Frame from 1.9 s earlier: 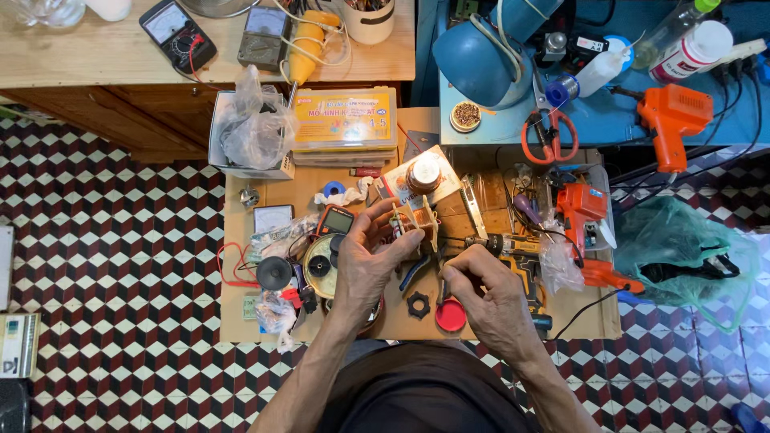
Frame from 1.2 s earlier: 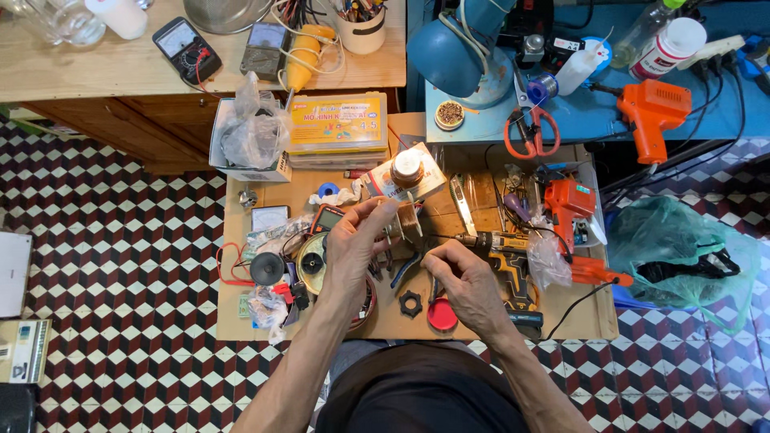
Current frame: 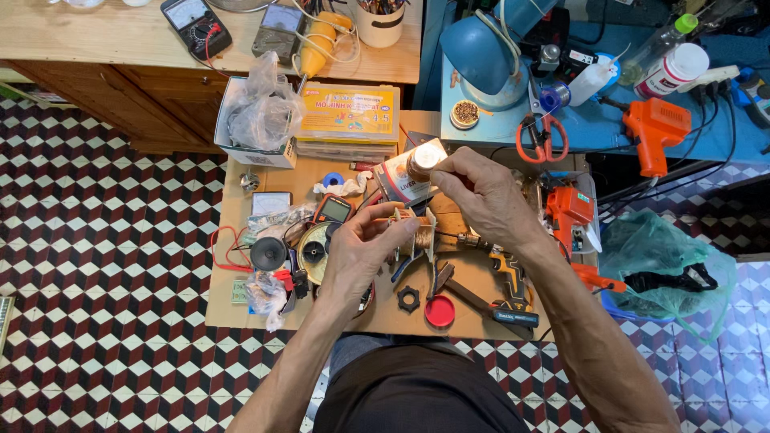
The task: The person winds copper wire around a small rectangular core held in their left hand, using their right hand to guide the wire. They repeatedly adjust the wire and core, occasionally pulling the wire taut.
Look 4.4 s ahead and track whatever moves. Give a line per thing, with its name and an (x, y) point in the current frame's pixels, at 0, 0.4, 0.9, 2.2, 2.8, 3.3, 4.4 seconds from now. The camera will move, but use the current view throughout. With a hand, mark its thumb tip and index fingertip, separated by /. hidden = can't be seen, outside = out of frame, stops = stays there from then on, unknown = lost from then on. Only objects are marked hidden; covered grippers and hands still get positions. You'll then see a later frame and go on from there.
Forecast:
small rectangular transformer bobbin: (415, 235) (401, 226) (385, 211) (396, 183) (382, 179) (378, 179) (413, 228)
thin copper wire: (431, 183) (410, 177) (410, 171) (418, 169) (430, 189) (432, 195) (412, 175)
left hand: (409, 227)/(399, 212) (380, 206)/(396, 207) (361, 191)/(391, 203) (370, 168)/(407, 184) (352, 167)/(384, 179) (351, 166)/(377, 179) (404, 217)/(399, 216)
right hand: (436, 179)/(439, 178) (419, 166)/(420, 168) (416, 164)/(417, 168) (426, 166)/(423, 173) (438, 187)/(439, 201) (439, 192)/(438, 204) (417, 167)/(420, 173)

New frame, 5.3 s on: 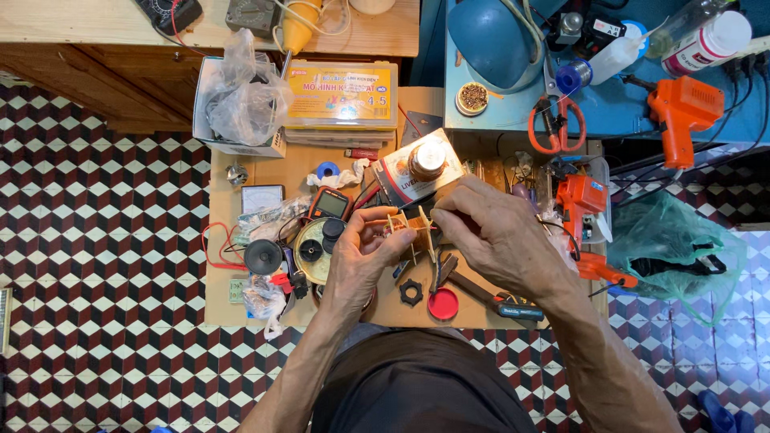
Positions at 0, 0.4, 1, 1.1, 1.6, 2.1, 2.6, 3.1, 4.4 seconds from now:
small rectangular transformer bobbin: (413, 232) (413, 223) (402, 202) (406, 211) (408, 221) (405, 198) (415, 222) (419, 218) (410, 204)
thin copper wire: (432, 216) (435, 221) (429, 237) (427, 216) (422, 186) (434, 245) (419, 182) (439, 203) (432, 243)
left hand: (406, 235)/(395, 213) (412, 229)/(394, 204) (397, 206)/(380, 180) (399, 220)/(386, 188) (408, 235)/(395, 199) (404, 205)/(387, 176) (410, 232)/(399, 194) (417, 227)/(401, 195) (409, 208)/(392, 179)
right hand: (441, 216)/(445, 216) (443, 229)/(446, 226) (436, 241)/(437, 248) (432, 217)/(429, 229) (429, 184)/(433, 182) (443, 252)/(446, 253) (427, 179)/(428, 184) (446, 206)/(451, 203) (441, 254)/(445, 251)

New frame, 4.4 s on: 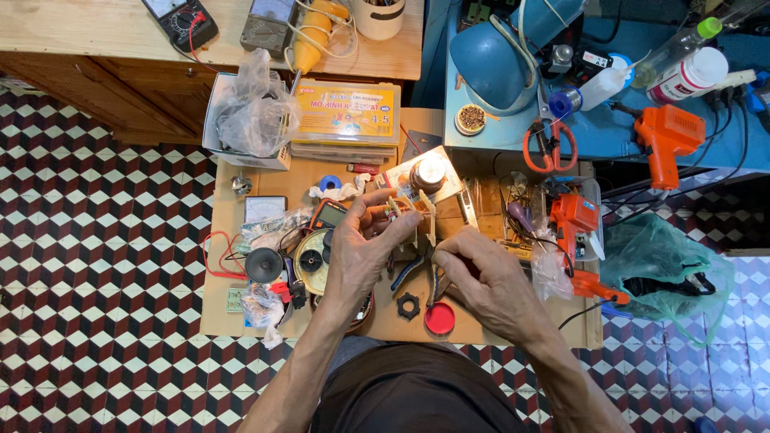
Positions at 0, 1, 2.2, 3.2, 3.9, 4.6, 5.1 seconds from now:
small rectangular transformer bobbin: (413, 215) (413, 209) (425, 230) (425, 215) (424, 213) (428, 218) (428, 205)
thin copper wire: (433, 253) (428, 255) (426, 188) (440, 193) (437, 182) (433, 177) (437, 232)
left hand: (413, 218)/(396, 192) (407, 210)/(396, 191) (419, 233)/(414, 207) (418, 210)/(408, 195) (417, 207)/(408, 190) (422, 224)/(414, 197) (423, 209)/(412, 181)
right hand: (442, 263)/(445, 261) (435, 262)/(437, 262) (430, 184)/(431, 186) (450, 194)/(452, 194) (447, 181)/(449, 182) (440, 173)/(440, 177) (441, 236)/(441, 239)

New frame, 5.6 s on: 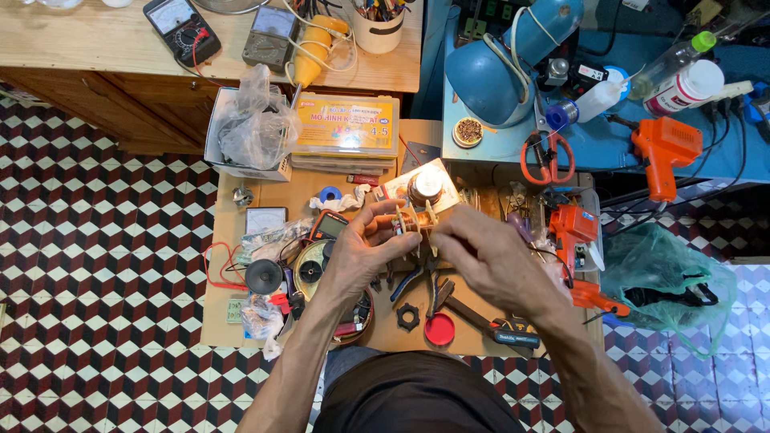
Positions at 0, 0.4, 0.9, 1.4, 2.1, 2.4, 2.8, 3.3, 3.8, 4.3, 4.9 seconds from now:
small rectangular transformer bobbin: (415, 224) (424, 235) (419, 224) (419, 239) (422, 243) (414, 228) (424, 242) (412, 225) (413, 244) (416, 232) (427, 248)
thin copper wire: (431, 237) (430, 213) (435, 258) (427, 202) (422, 202) (427, 241) (430, 217) (426, 272) (420, 212) (432, 256) (424, 209)
left hand: (413, 240)/(403, 205) (415, 251)/(403, 210) (412, 231)/(400, 204) (413, 251)/(401, 219) (412, 255)/(405, 223) (409, 238)/(395, 208) (415, 261)/(404, 222) (405, 235)/(394, 205) (409, 259)/(397, 220) (409, 250)/(399, 209) (419, 268)/(410, 223)
right hand: (439, 242)/(441, 243) (433, 219)/(423, 217) (445, 266)/(446, 263) (434, 199)/(432, 199) (428, 201)/(425, 202) (434, 249)/(438, 246) (429, 220)/(428, 222) (432, 279)/(432, 276) (428, 210)/(428, 206) (435, 257)/(434, 256) (431, 207)/(432, 198)

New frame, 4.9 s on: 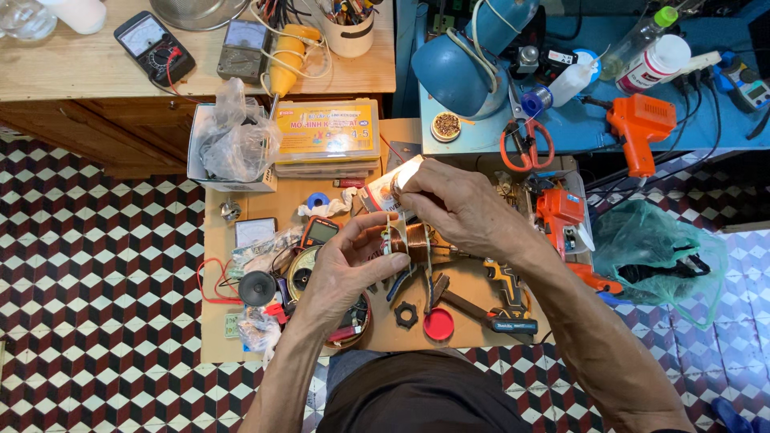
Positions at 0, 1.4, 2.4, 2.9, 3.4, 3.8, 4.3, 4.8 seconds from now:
small rectangular transformer bobbin: (410, 242) (407, 213) (414, 253) (412, 256) (401, 220) (384, 206) (378, 213) (390, 263)
thin copper wire: (402, 203) (426, 245) (420, 219) (410, 231) (421, 249) (408, 236) (413, 232) (409, 229)
left hand: (403, 262)/(392, 219) (385, 217)/(381, 200) (388, 244)/(402, 234) (408, 287)/(398, 240) (401, 250)/(379, 215) (360, 209)/(377, 198) (347, 203)/(378, 204) (371, 272)/(395, 239)
right hand: (408, 201)/(409, 192) (429, 253)/(431, 248) (423, 218)/(423, 223) (417, 232)/(419, 231) (428, 256)/(431, 251) (413, 240)/(416, 240) (418, 236)/(423, 236) (413, 227)/(418, 231)

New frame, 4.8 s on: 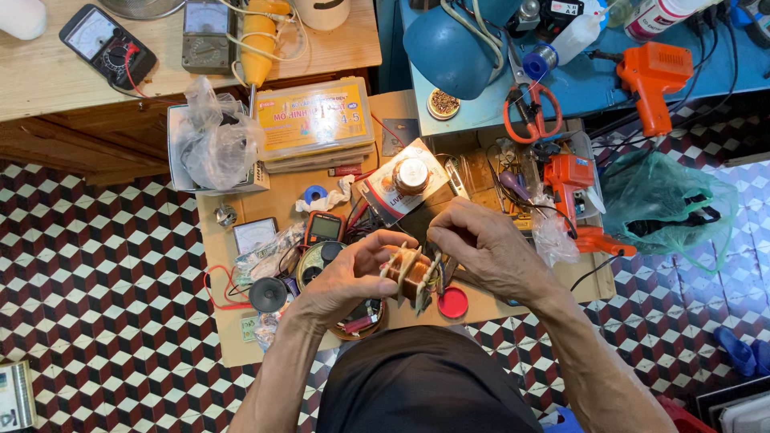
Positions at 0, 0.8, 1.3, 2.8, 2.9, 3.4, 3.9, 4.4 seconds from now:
small rectangular transformer bobbin: (413, 273) (407, 218) (410, 215) (410, 270) (410, 273) (415, 269) (410, 243) (407, 216)
thin copper wire: (428, 236) (418, 259) (431, 251) (425, 222) (426, 222) (424, 229) (421, 241) (426, 249)
left hand: (396, 289)/(413, 244) (397, 242)/(388, 200) (388, 221)/(389, 196) (380, 259)/(408, 238) (383, 276)/(406, 242) (405, 294)/(411, 246) (410, 271)/(401, 224) (395, 242)/(382, 202)
right hand: (433, 234)/(437, 236) (422, 268)/(424, 262) (436, 257)/(436, 260) (430, 217)/(429, 225) (430, 216)/(433, 225) (430, 227)/(434, 229) (428, 246)/(430, 242) (431, 257)/(434, 253)

